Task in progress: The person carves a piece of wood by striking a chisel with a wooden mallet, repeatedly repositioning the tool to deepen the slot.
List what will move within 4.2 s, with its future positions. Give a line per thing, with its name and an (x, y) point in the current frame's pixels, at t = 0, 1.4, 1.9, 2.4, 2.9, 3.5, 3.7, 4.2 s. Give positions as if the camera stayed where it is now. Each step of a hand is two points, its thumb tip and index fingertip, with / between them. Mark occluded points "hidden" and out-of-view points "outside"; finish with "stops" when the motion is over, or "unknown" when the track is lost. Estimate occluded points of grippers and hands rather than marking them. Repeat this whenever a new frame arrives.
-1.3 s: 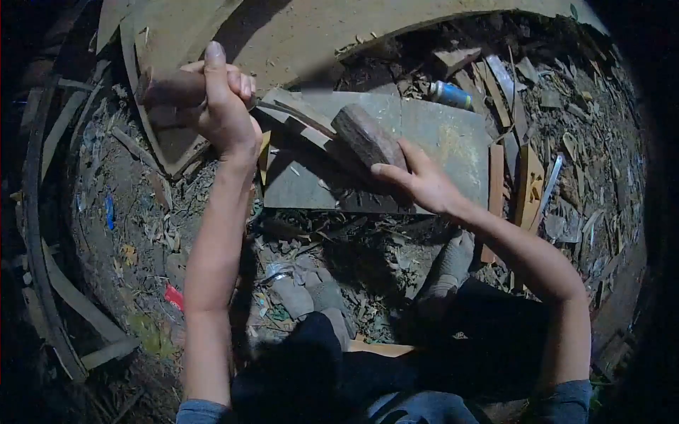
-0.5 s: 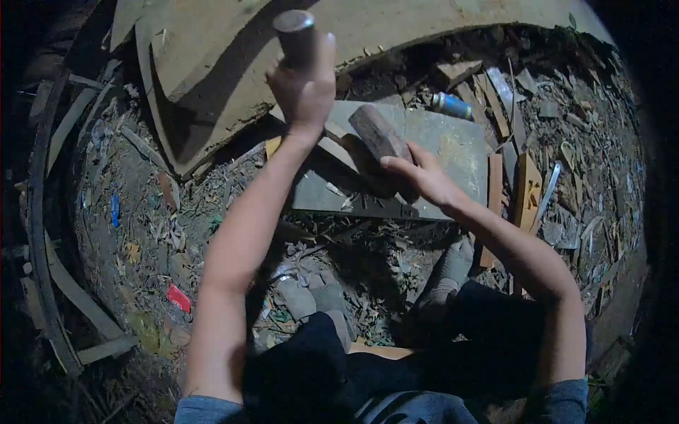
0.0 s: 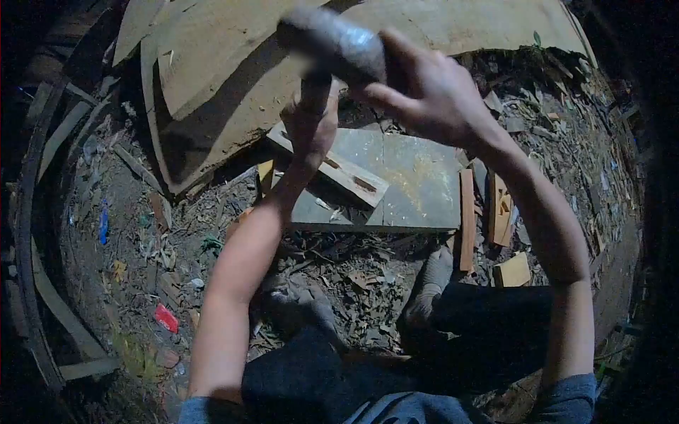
wood-handled chisel: (315, 93) (242, 94) (288, 83) (294, 104) (233, 125) (248, 88) (269, 80) (300, 94)
dark wooden block mallet: (350, 53) (360, 173) (369, 165) (298, 57) (356, 146) (354, 168) (354, 169) (369, 30)
left hand: (336, 89)/(323, 96) (264, 69)/(263, 90) (310, 73)/(306, 92) (314, 99)/(303, 102) (247, 95)/(251, 113) (268, 65)/(267, 90) (294, 69)/(290, 85) (321, 88)/(306, 95)
right hand: (363, 91)/(381, 50) (364, 191)/(377, 175) (368, 175)/(379, 167) (324, 98)/(337, 38) (357, 166)/(371, 151) (361, 186)/(374, 172) (359, 186)/(371, 172) (362, 59)/(369, 44)

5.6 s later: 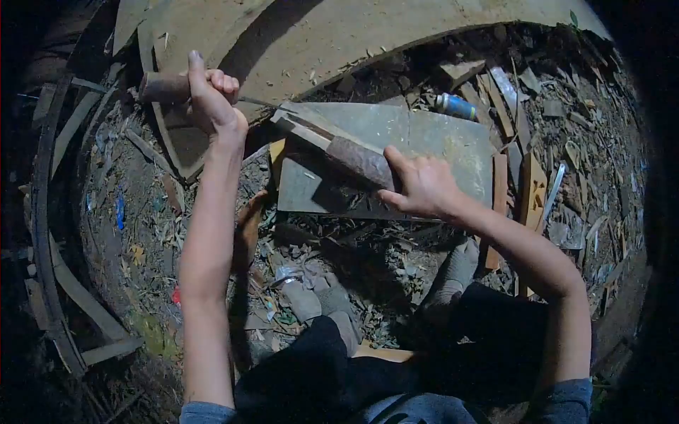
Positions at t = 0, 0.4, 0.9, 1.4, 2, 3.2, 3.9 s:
wood-handled chisel: (182, 89) (219, 68) (234, 73) (282, 67) (287, 85) (217, 79) (262, 85)
dark wooden block mallet: (366, 165) (367, 160) (366, 160) (381, 15) (272, 32) (367, 158) (338, 35)
left hand: (190, 53)/(202, 77) (241, 36)/(242, 63) (260, 47)/(260, 65) (302, 49)/(298, 64) (308, 74)/(300, 77) (238, 50)/(239, 73) (285, 63)/(285, 78)
right hand: (384, 192)/(396, 157) (383, 191)/(396, 158) (382, 191)/(395, 158) (384, 46)/(391, 27) (311, 91)/(320, 7) (372, 186)/(391, 159) (339, 96)/(368, 49)

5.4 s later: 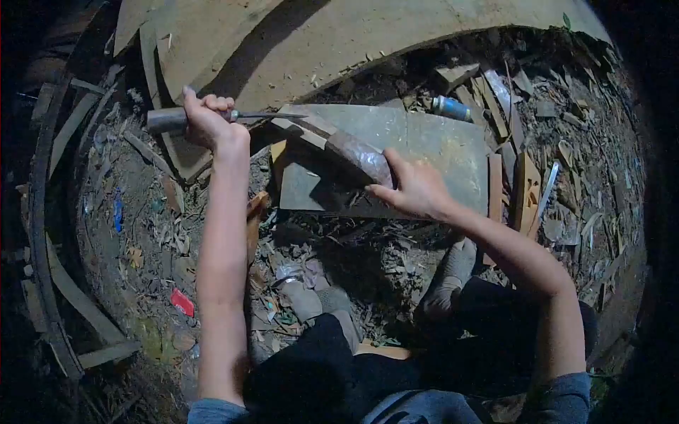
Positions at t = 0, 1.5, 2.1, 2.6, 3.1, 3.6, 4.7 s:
wood-handled chisel: (186, 119) (291, 113) (217, 114) (196, 104) (269, 67) (289, 84) (207, 106)
dark wooden block mallet: (363, 160) (279, 67) (361, 145) (368, 159) (368, 158) (297, 18) (372, 148)
left hand: (185, 84)/(202, 103) (329, 93)/(316, 81) (232, 78)/(237, 96) (203, 72)/(222, 97) (295, 51)/(286, 65) (316, 84)/(306, 82) (217, 71)/(227, 94)
right hand: (374, 190)/(390, 159) (321, 123)/(336, 50) (366, 174)/(386, 145) (374, 181)/(386, 161) (376, 180)/(388, 160) (329, 97)/(353, 15) (378, 169)/(386, 156)

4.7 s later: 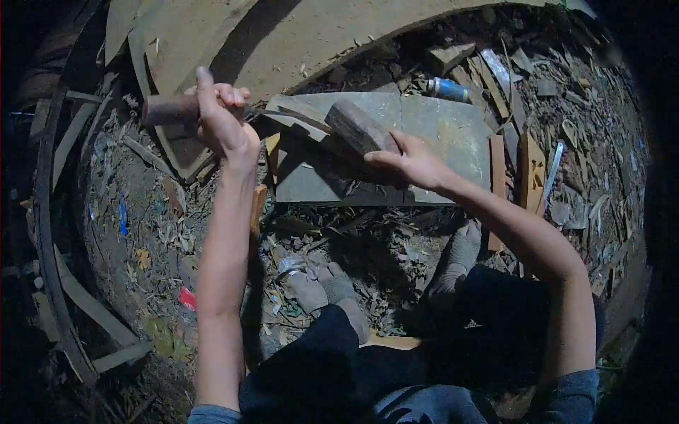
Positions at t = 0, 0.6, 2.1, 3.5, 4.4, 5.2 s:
wood-handled chisel: (189, 108) (269, 73) (201, 104) (286, 96) (235, 83) (277, 85)
dark wooden block mallet: (364, 135) (373, 122) (367, 135) (247, 64) (372, 138) (390, 100)
left hand: (195, 73)/(208, 94) (296, 51)/(297, 74) (208, 68)/(220, 89) (321, 83)/(307, 70) (258, 50)/(257, 75) (304, 61)/(303, 79)
right hand: (370, 156)/(380, 142) (370, 143)/(385, 131) (371, 153)/(381, 148) (297, 119)/(316, 40) (376, 160)/(391, 138) (382, 118)/(391, 110)

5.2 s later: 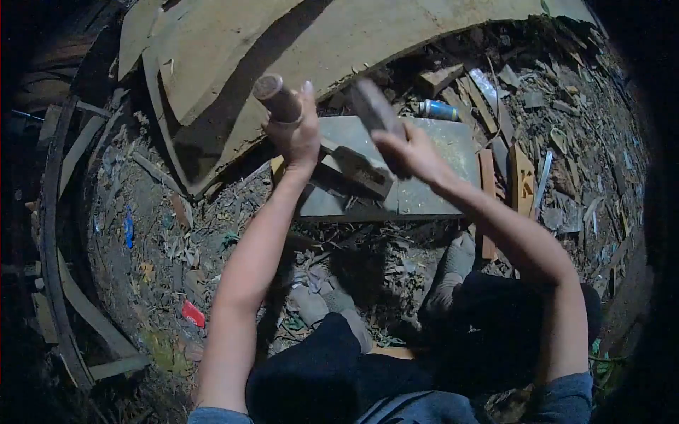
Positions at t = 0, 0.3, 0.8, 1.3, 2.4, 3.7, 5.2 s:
wood-handled chisel: (284, 108) (292, 120) (278, 130) (262, 143) (305, 122) (206, 146) hidden
dark wooden block mallet: (381, 121) (273, 79) (262, 104) (363, 157) (380, 148) (378, 149) (238, 79)
left hand: (307, 88)/(306, 104) (305, 107)/(304, 110) (308, 123)/(296, 122) (279, 111)/(278, 126) (323, 96)/(318, 108) (212, 109)/(216, 125) (318, 119)/(297, 111)
right hand: (373, 136)/(383, 130) (306, 107)/(324, 30) (302, 154)/(309, 69) (366, 177)/(380, 164) (381, 154)/(374, 163) (378, 167)/(386, 161) (288, 162)/(310, 81)

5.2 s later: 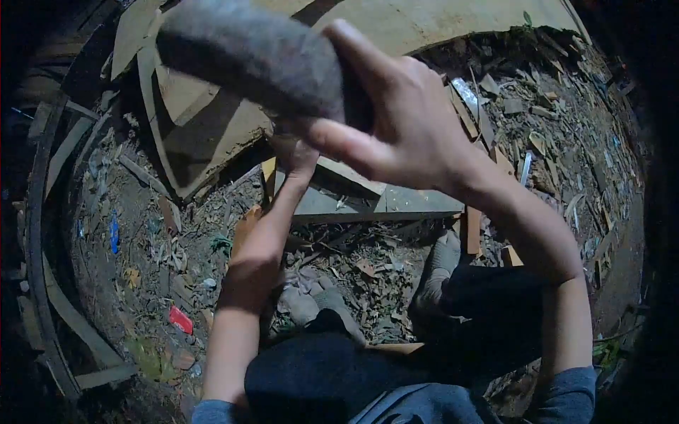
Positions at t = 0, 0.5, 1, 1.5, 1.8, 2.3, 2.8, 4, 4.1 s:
wood-handled chisel: hidden (254, 139) (252, 113) (284, 105) (272, 118) (265, 130) (215, 123) (265, 115) (265, 118)
dark wooden block mallet: (271, 66) (362, 159) (362, 163) (363, 158) (330, 34) (288, 97) (355, 160) (338, 70) (294, 35)
left hand: (312, 122)/(292, 113) (266, 112)/(265, 127) (271, 87)/(266, 100) (307, 89)/(304, 103) (297, 109)/(289, 113) (293, 126)/(286, 130) (226, 91)/(226, 105) (290, 98)/(287, 107) (292, 107)/(285, 111)
right hand: (309, 140)/(330, 75) (363, 177)/(376, 166) (368, 181)/(381, 162) (366, 174)/(378, 156) (335, 70)/(343, 39) (320, 136)/(327, 84) (363, 177)/(375, 158) (343, 101)/(355, 81) (307, 82)/(324, 33)

